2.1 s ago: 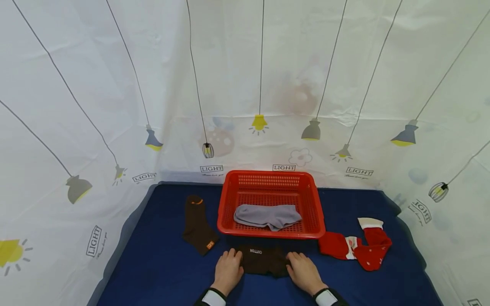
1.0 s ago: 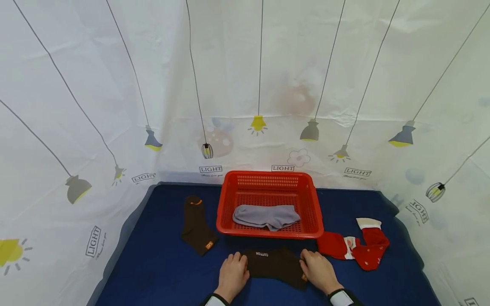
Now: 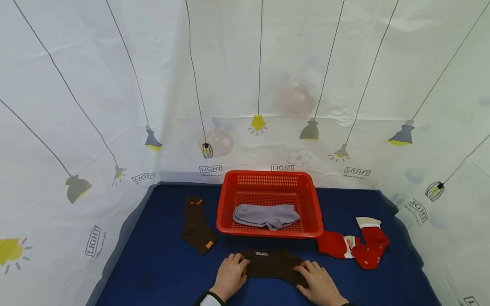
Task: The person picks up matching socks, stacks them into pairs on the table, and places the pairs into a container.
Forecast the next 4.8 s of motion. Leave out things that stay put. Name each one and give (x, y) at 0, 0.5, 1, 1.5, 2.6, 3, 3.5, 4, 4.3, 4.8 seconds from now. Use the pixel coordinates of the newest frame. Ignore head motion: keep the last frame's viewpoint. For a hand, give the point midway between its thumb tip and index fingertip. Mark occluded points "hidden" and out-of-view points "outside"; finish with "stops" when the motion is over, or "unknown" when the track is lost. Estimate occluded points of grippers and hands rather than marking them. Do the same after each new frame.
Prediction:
brown sock with orange marks: (273, 264) (273, 264) (272, 264) (273, 263) (272, 280) (272, 279) (270, 270) (269, 265) (269, 261) (269, 259)
left hand: (248, 264) (248, 263) (245, 261) (246, 262) (243, 274) (244, 273) (243, 262) (242, 252) (240, 249) (241, 259)
right hand: (293, 274) (294, 275) (296, 272) (298, 268) (298, 277) (297, 272) (294, 256) (291, 249) (294, 244) (296, 253)

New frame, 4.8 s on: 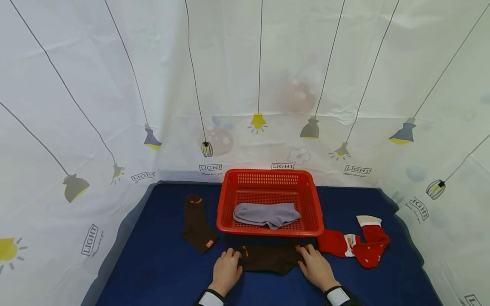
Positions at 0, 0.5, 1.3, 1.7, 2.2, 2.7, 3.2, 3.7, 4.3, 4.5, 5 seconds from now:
brown sock with orange marks: (269, 258) (270, 258) (271, 269) stops
left hand: (241, 258) (241, 258) (240, 263) (239, 262) (240, 261) (231, 249) (216, 235) (216, 235) (213, 233) stops
right hand: (297, 252) (296, 253) (300, 265) (301, 264) (300, 263) (298, 262) (295, 262) (291, 263) stops

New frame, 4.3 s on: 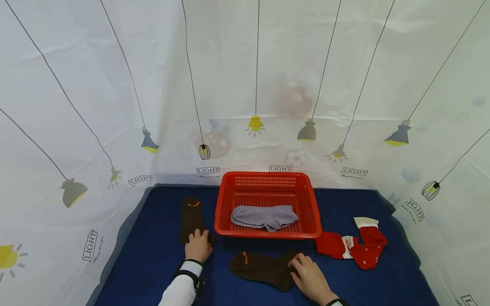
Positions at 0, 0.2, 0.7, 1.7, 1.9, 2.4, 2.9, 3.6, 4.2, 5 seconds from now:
brown sock with orange marks: (194, 225) (193, 225) (193, 227) (195, 234) (195, 237) (202, 241) (213, 245) (226, 246) (241, 251) (248, 256)
left hand: (211, 236) (211, 236) (210, 236) (210, 241) (211, 243) (218, 249) (227, 252) (246, 245) (267, 245) (277, 253)

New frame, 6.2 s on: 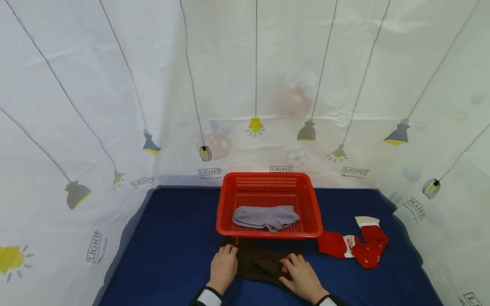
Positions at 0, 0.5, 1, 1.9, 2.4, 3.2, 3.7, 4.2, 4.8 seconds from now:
brown sock with orange marks: (259, 258) (259, 259) (259, 258) (259, 259) (263, 260) (275, 264) stops
left hand: (238, 249) (235, 247) (233, 246) (232, 246) (235, 251) (247, 256) (246, 262) (239, 259) (240, 260)
right hand: (279, 266) (275, 266) (275, 268) (279, 266) (289, 261) (301, 261) stops

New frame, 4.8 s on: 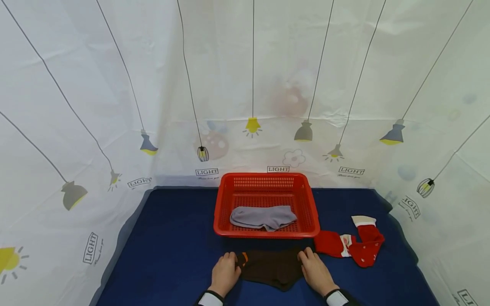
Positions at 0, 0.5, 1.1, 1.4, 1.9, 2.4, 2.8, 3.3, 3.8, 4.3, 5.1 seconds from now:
brown sock with orange marks: (271, 266) (271, 266) (271, 266) (271, 267) (270, 267) (270, 267) (269, 267) (269, 268) (269, 268) (270, 266) (268, 256)
right hand: (299, 259) (299, 258) (299, 258) (299, 258) (299, 258) (295, 254) (295, 256) (294, 256) (294, 258) (295, 257) (297, 248)

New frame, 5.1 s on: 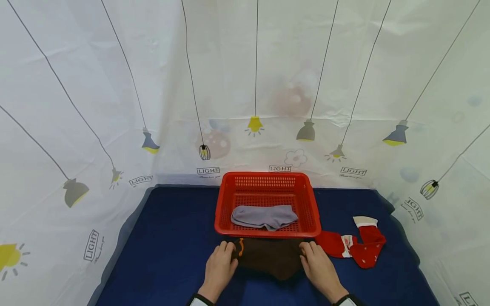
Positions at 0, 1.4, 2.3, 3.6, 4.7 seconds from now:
brown sock with orange marks: (269, 256) (268, 223) (268, 210) (269, 206) (267, 212)
left hand: (236, 251) (237, 217) (240, 203) (247, 195) (245, 200)
right hand: (298, 248) (296, 216) (291, 202) (287, 198) (286, 205)

